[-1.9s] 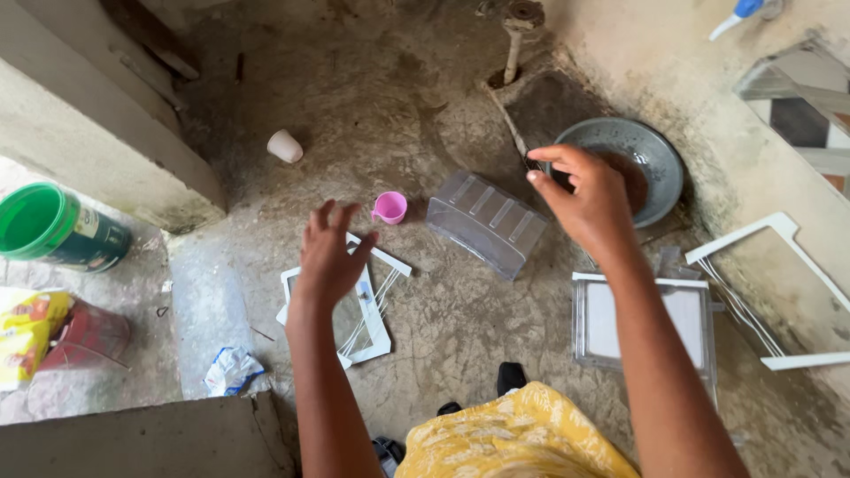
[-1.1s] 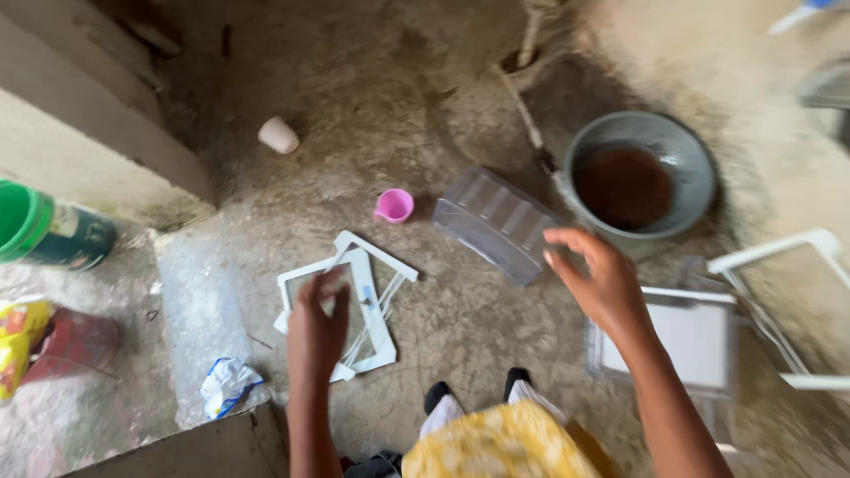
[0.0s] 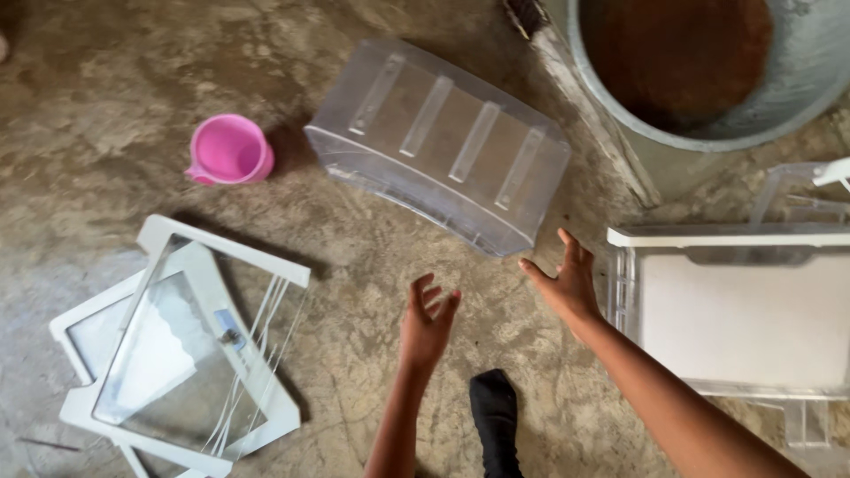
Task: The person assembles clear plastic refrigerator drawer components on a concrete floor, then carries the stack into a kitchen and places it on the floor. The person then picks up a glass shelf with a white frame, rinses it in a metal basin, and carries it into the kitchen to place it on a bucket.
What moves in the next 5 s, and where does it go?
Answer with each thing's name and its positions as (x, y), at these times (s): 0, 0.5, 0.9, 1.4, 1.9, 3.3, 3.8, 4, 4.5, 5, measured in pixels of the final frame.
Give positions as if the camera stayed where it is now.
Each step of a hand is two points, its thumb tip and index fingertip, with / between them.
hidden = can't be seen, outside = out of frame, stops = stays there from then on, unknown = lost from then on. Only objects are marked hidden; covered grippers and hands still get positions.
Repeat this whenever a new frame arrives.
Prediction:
deep clear plastic crisper drawer: (438, 146) (438, 146) (438, 146) (440, 182) (458, 179) (465, 267) (460, 254) (460, 255) (470, 263) (459, 239)
left hand: (459, 292)/(431, 275) (459, 280)/(444, 243) (436, 249)/(444, 221) (451, 265)/(461, 253) (461, 276)/(483, 252) (393, 313)/(376, 312) (401, 327)/(393, 326) (405, 330)/(400, 327) (411, 352)/(409, 347) (563, 357)/(560, 354)
right hand: (520, 262)/(564, 225) (521, 259)/(554, 202) (512, 258)/(515, 210) (538, 270)/(546, 234) (578, 245)/(615, 202) (566, 354)/(586, 332) (582, 338)/(594, 293) (583, 327)/(594, 288) (587, 340)/(595, 317) (687, 371)/(691, 344)

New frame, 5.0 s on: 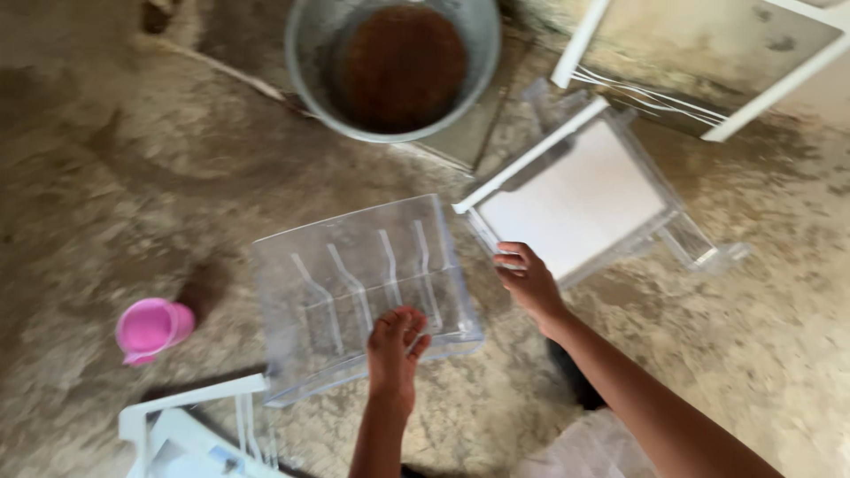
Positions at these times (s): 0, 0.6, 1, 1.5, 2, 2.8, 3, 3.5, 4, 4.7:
shallow clear tray with white base: (571, 199) (571, 199) (567, 196) (555, 207) (565, 195) (497, 250) (490, 285) (425, 320) (381, 328) (379, 318)
left hand: (404, 316)/(411, 314) (572, 237)/(568, 237) (601, 184)/(594, 187) (573, 195)/(569, 201) (589, 178)/(574, 182) (530, 235)/(460, 219) (481, 288)/(421, 275) (315, 365)/(318, 355) (283, 398)/(264, 386) (323, 388)/(277, 361)
right hand: (499, 271)/(499, 252) (652, 213)/(669, 188) (656, 184)/(675, 165) (621, 176)/(640, 164) (617, 175)/(641, 162) (568, 231)/(556, 242) (587, 246)/(609, 231) (556, 256)/(554, 237) (510, 306)/(512, 288) (486, 327)/(501, 294)

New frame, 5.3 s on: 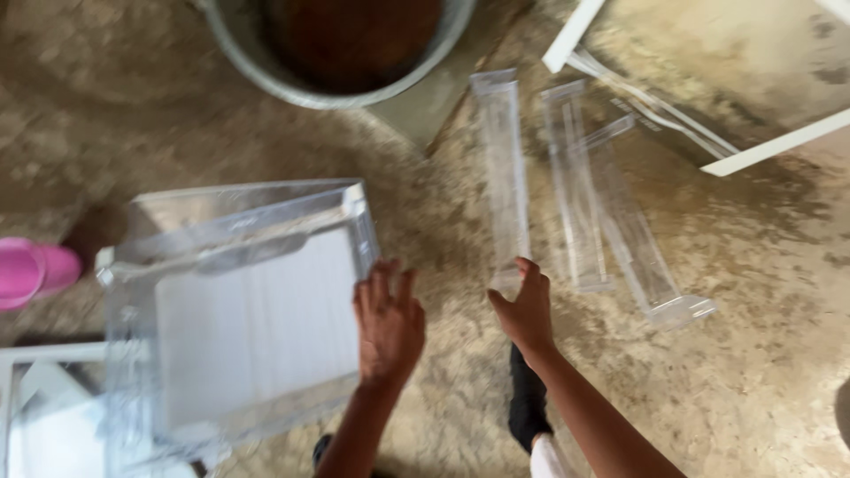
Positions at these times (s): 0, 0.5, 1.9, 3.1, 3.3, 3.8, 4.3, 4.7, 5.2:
narrow clear fridge door bin: (503, 179) (503, 179) (516, 201) (277, 330) (252, 350) (257, 352) (268, 345) stops
clear fridge door bin marked Utilities: (575, 186) (575, 186) (575, 198) (235, 304) (190, 335) (221, 302) stops
clear fridge door bin marked Bottles: (635, 226) (635, 226) (614, 238) (404, 297) (359, 310) (345, 288) (363, 281) stops
left hand: (409, 298)/(409, 267) (551, 276)/(540, 240) (530, 275)/(523, 245) (355, 396)/(336, 374) (327, 401)/(305, 382) (339, 385)/(320, 369) (329, 377)/(309, 368) (306, 373)/(269, 376) (214, 396)/(153, 411)
right hand: (489, 291)/(518, 258) (604, 274)/(633, 244) (570, 262)/(585, 262) (339, 363)/(350, 345) (291, 370)/(294, 354) (301, 340)/(302, 315) (286, 323)/(317, 284) (302, 305)/(339, 299) (350, 276)/(355, 261)

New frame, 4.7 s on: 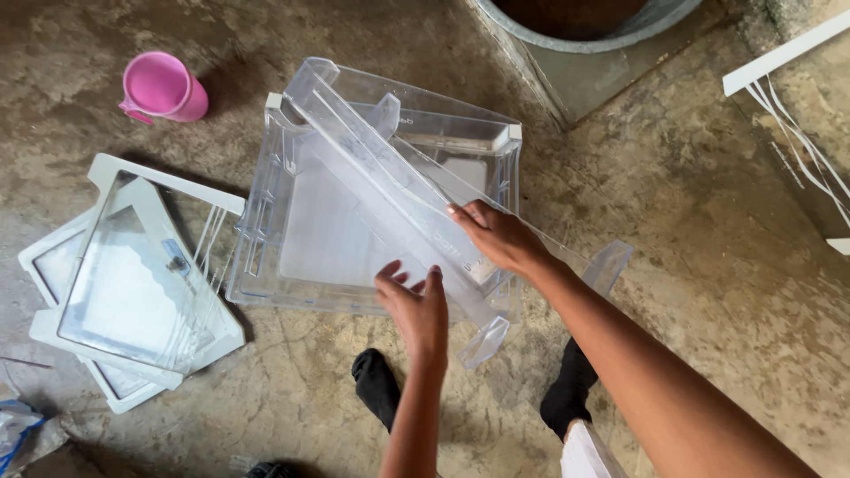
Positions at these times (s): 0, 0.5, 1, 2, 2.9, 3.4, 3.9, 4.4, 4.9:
deep clear plastic crisper drawer: (381, 189) (381, 189) (381, 189) (393, 196) (396, 194) (397, 207) (389, 208) (393, 195) (420, 228)
shallow clear tray with white base: (376, 212) (376, 212) (376, 212) (386, 232) (394, 231) (394, 231) (385, 235) (397, 241) (401, 325)
narrow clear fridge door bin: (396, 236) (396, 236) (396, 236) (409, 264) (417, 255) (417, 255) (411, 269) (422, 277) (480, 381)
clear fridge door bin marked Utilities: (392, 173) (397, 172) (397, 172) (416, 201) (424, 198) (424, 198) (412, 208) (426, 206) (497, 252)
clear fridge door bin marked Bottles: (494, 212) (492, 218) (492, 218) (500, 235) (506, 221) (506, 221) (496, 223) (509, 224) (644, 294)
left hand: (438, 273)/(398, 263) (352, 259)/(301, 249) (247, 229)/(197, 235) (265, 243)/(278, 247) (269, 334)/(315, 311) (180, 287)/(202, 287) (262, 249)/(278, 260) (252, 249)/(284, 255) (157, 326)/(207, 335)
right hand: (454, 210)/(471, 223) (509, 201)/(513, 190) (517, 178)/(546, 157) (507, 189)/(511, 205) (480, 115)/(498, 91) (450, 119)/(457, 103) (453, 112)/(470, 126) (464, 108)/(470, 116) (511, 48)/(538, 83)

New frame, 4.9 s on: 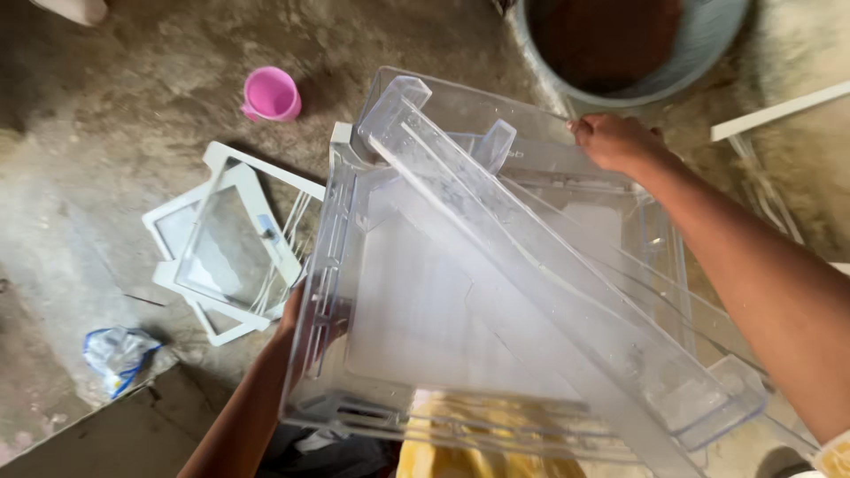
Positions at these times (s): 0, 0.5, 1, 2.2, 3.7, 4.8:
deep clear plastic crisper drawer: (485, 232) (498, 351) (534, 394) outside outside outside
shallow clear tray with white base: (485, 299) (491, 424) outside outside outside outside
narrow clear fridge door bin: (525, 339) (539, 442) outside outside outside outside
clear fridge door bin marked Utilities: (551, 259) (579, 390) (667, 451) outside outside outside
clear fridge door bin marked Bottles: (637, 292) (671, 399) outside outside outside outside
left hand: (309, 286)/(334, 295) (275, 363)/(311, 362) (239, 370)/(279, 360) outside outside outside
right hand: (570, 125)/(583, 145) (609, 197)/(610, 202) (736, 242)/(729, 213) outside outside outside

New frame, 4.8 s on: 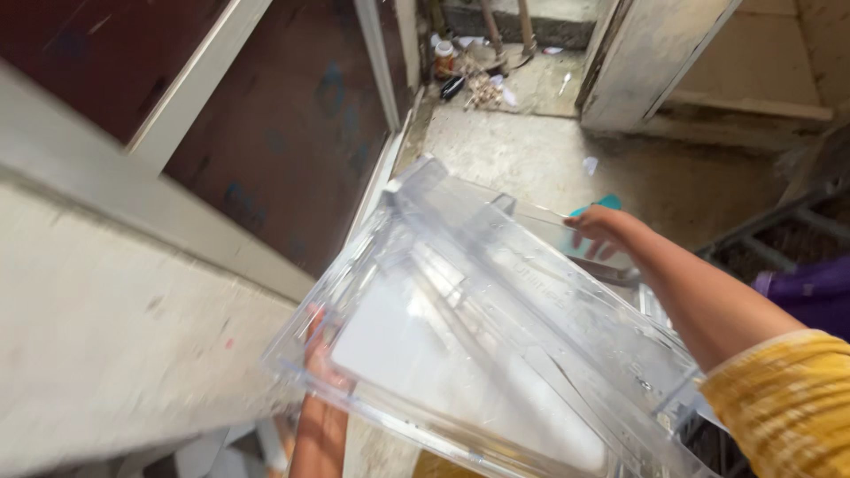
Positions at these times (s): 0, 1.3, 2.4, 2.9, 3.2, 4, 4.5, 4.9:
deep clear plastic crisper drawer: (478, 305) (482, 34) (455, 17) (477, 28) (469, 24) (473, 45) (471, 43) (469, 38)
shallow clear tray with white base: (458, 358) (477, 59) (466, 38) (485, 48) (478, 51) (490, 68) (477, 73) (480, 65)
narrow clear fridge door bin: (525, 352) (517, 34) (502, 10) (512, 28) (514, 25) (527, 38) (516, 41) (519, 39)
clear fridge door bin marked Utilities: (545, 292) (521, 0) outside outside outside (514, 1) (496, 6) (496, 1)
clear fridge door bin marked Bottles: (604, 299) outside outside outside outside outside outside outside
maroon door with metal frame: (226, 86) (226, 86) (226, 86) (226, 86) (226, 86) (226, 86) (240, 54) (237, 32)
left hand: (310, 314)/(347, 308) (366, 62)/(385, 71) (346, 12)/(351, 51) (372, 63)/(375, 74) (358, 50)/(363, 56) outside outside outside
right hand: (563, 220)/(573, 247) outside outside outside outside outside outside outside

